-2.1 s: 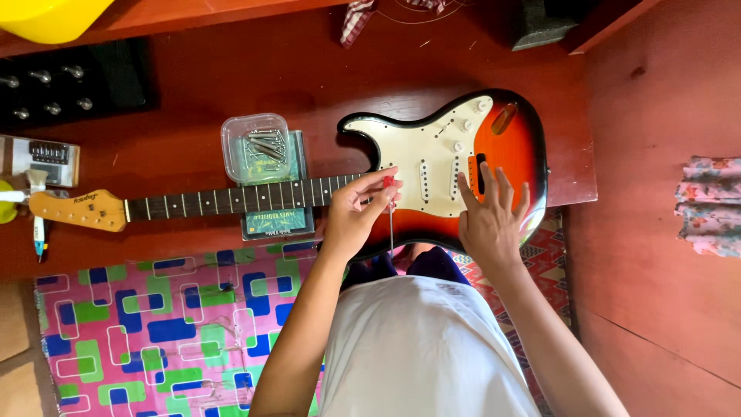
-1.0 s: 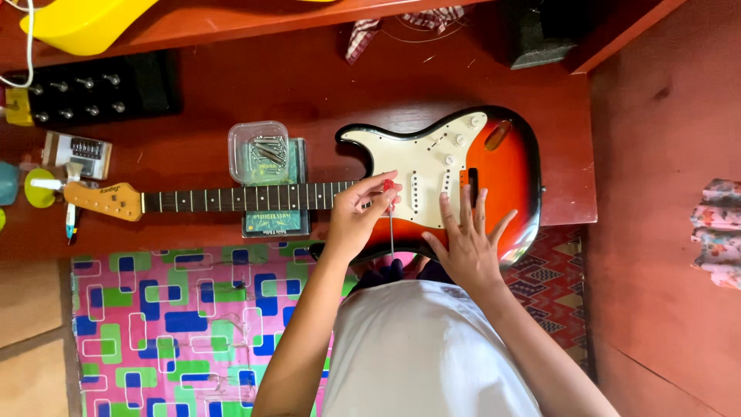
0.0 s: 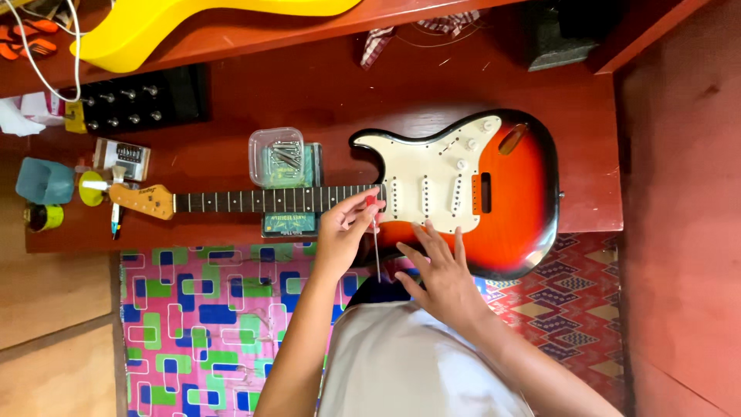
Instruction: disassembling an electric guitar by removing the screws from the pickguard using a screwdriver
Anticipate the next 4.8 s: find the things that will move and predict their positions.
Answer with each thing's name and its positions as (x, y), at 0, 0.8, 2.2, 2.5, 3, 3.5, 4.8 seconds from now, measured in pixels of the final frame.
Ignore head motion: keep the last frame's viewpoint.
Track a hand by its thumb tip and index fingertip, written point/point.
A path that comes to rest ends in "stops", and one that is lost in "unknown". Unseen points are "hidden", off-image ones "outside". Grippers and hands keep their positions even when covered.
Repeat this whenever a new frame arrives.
red-handled screwdriver: (373, 222) hidden (209, 201) (300, 215) (418, 212) (409, 223) (523, 200)
small silver screw: hidden hidden (258, 198) (332, 211) (470, 184) (469, 174) hidden
left hand: (375, 209)/(376, 188) (210, 191)/(223, 189) (224, 198)/(227, 188) (315, 212)/(320, 208) (422, 208)/(432, 202) (411, 222)/(421, 214) (490, 198)/(492, 168)
right hand: (395, 274)/(399, 244) (268, 175)/(267, 167) (259, 206)/(259, 204) (339, 220)/(337, 218) (472, 192)/(471, 187) (475, 179)/(475, 183) (512, 207)/(505, 214)

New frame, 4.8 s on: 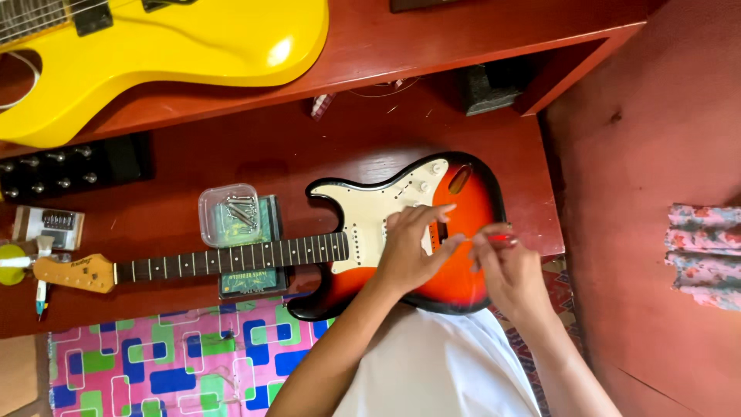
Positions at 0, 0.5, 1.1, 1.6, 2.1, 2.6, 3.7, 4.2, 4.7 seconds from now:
red-handled screwdriver: (489, 239) (483, 207) (465, 205) (459, 203) (453, 200) (453, 201) (457, 207) (448, 204) (450, 202)
left hand: (459, 240)/(457, 210) (426, 217)/(427, 214) (425, 216)/(429, 212) (470, 206)/(467, 194) (457, 204)/(465, 177) (458, 203)/(463, 187) (470, 212)/(471, 202) (459, 209)/(458, 194) (465, 208)/(458, 193)
right hand: (479, 246)/(473, 252) (480, 201)/(469, 215) (458, 203)/(459, 209) (463, 206)/(463, 219) (454, 213)/(458, 210) (453, 210)/(455, 209) (458, 211)/(461, 210) (450, 211)/(453, 204) (456, 207)/(454, 204)

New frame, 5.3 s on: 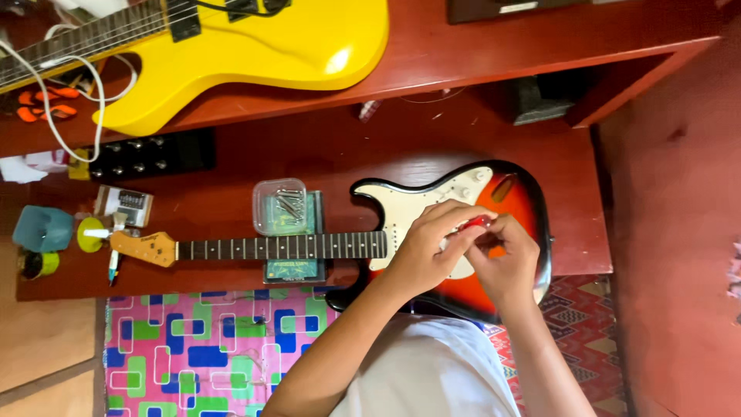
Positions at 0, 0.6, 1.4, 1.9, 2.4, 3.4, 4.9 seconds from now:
red-handled screwdriver: (470, 225) (231, 225) (214, 209) (325, 253) (348, 260) (344, 246) (410, 225)
left hand: (481, 230)/(492, 211) (236, 220)/(241, 217) (223, 211)/(229, 200) (334, 256)/(339, 251) (356, 260)/(355, 262) (354, 248)/(356, 249) (377, 228)/(381, 223)
right hand: (470, 229)/(481, 237) (283, 214)/(283, 215) (257, 202)/(263, 204) (381, 232)/(383, 233) (385, 226)/(391, 226) (386, 225)/(389, 222) (405, 217)/(400, 232)

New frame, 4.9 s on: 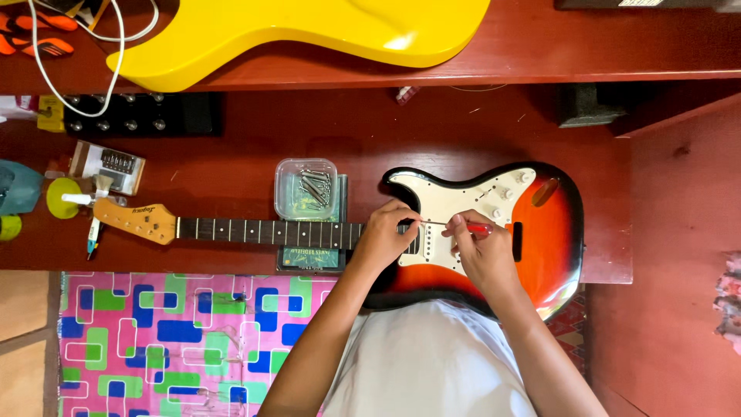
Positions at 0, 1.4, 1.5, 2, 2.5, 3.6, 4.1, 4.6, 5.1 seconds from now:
red-handled screwdriver: (463, 227) (450, 220) (445, 217) (445, 215) (442, 216) (444, 217) (439, 211) (438, 220) (450, 213)
left hand: (416, 224)/(421, 220) (457, 223)/(456, 209) (453, 218)/(455, 206) (456, 227)/(461, 209) (453, 226)/(453, 202) (436, 225)/(442, 216) (441, 222)/(450, 222) (441, 229)/(440, 217) (449, 226)/(454, 215)
right hand: (459, 218)/(450, 233) (445, 224)/(443, 210) (445, 224)/(440, 209) (442, 222)/(443, 215) (443, 220)/(446, 219) (440, 221)/(456, 223) (447, 221)/(458, 217) (448, 230)/(456, 221) (450, 220)/(462, 211)

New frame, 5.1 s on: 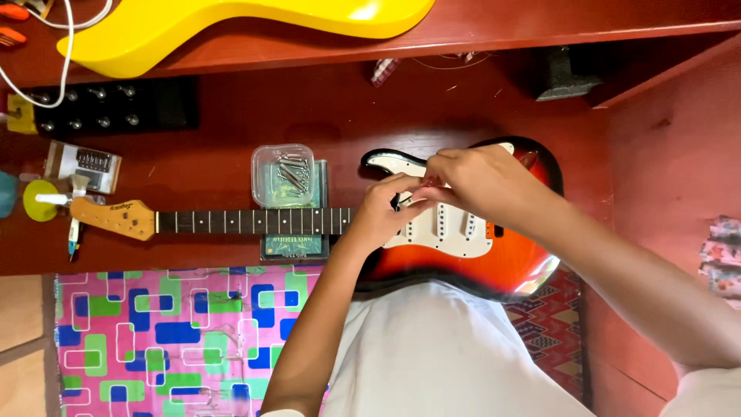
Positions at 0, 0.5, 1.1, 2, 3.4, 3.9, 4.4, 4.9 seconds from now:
red-handled screwdriver: (426, 185) (296, 170) (254, 188) (264, 195) (346, 242) (471, 251) (454, 258) (444, 253)
small silver screw: hidden hidden hidden hidden (381, 258) (487, 253) (471, 253) (466, 253)
left hand: (427, 200)/(431, 189) (304, 182)/(304, 176) (244, 198)/(249, 195) (263, 206)/(261, 201) (368, 262)/(372, 256) (478, 256)/(476, 251) (446, 263)/(442, 260) (443, 260)/(436, 257)
right hand: (425, 192)/(437, 182) (387, 205)/(385, 205) (311, 186)/(309, 182) (316, 180)/(318, 179) (374, 259)/(377, 259) (485, 260)/(488, 250) (470, 259)/(474, 257) (469, 257)/(475, 257)

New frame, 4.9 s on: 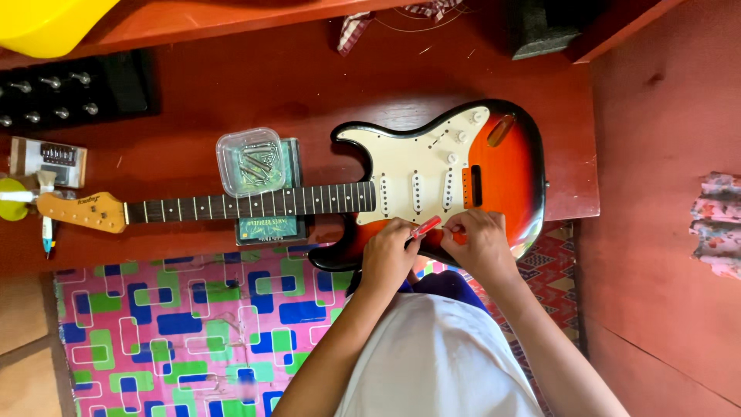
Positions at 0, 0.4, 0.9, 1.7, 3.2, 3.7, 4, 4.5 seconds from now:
red-handled screwdriver: (421, 229) (424, 230) (449, 231) (494, 236) (479, 241) (482, 230) stops
left hand: (421, 237)/(414, 235) (421, 240)/(414, 237) (437, 251)/(439, 252) (443, 229)/(444, 226) (488, 258)/(497, 243) (490, 246)/(491, 229) (493, 241)/(501, 223) (487, 239)/(492, 220)
right hand: (447, 233)/(452, 231) (445, 231)/(449, 231) (461, 243)/(456, 228) (496, 231)/(493, 232) (467, 242)/(473, 241) (471, 239)/(478, 229) (468, 230)/(478, 223) (464, 229)/(474, 221)

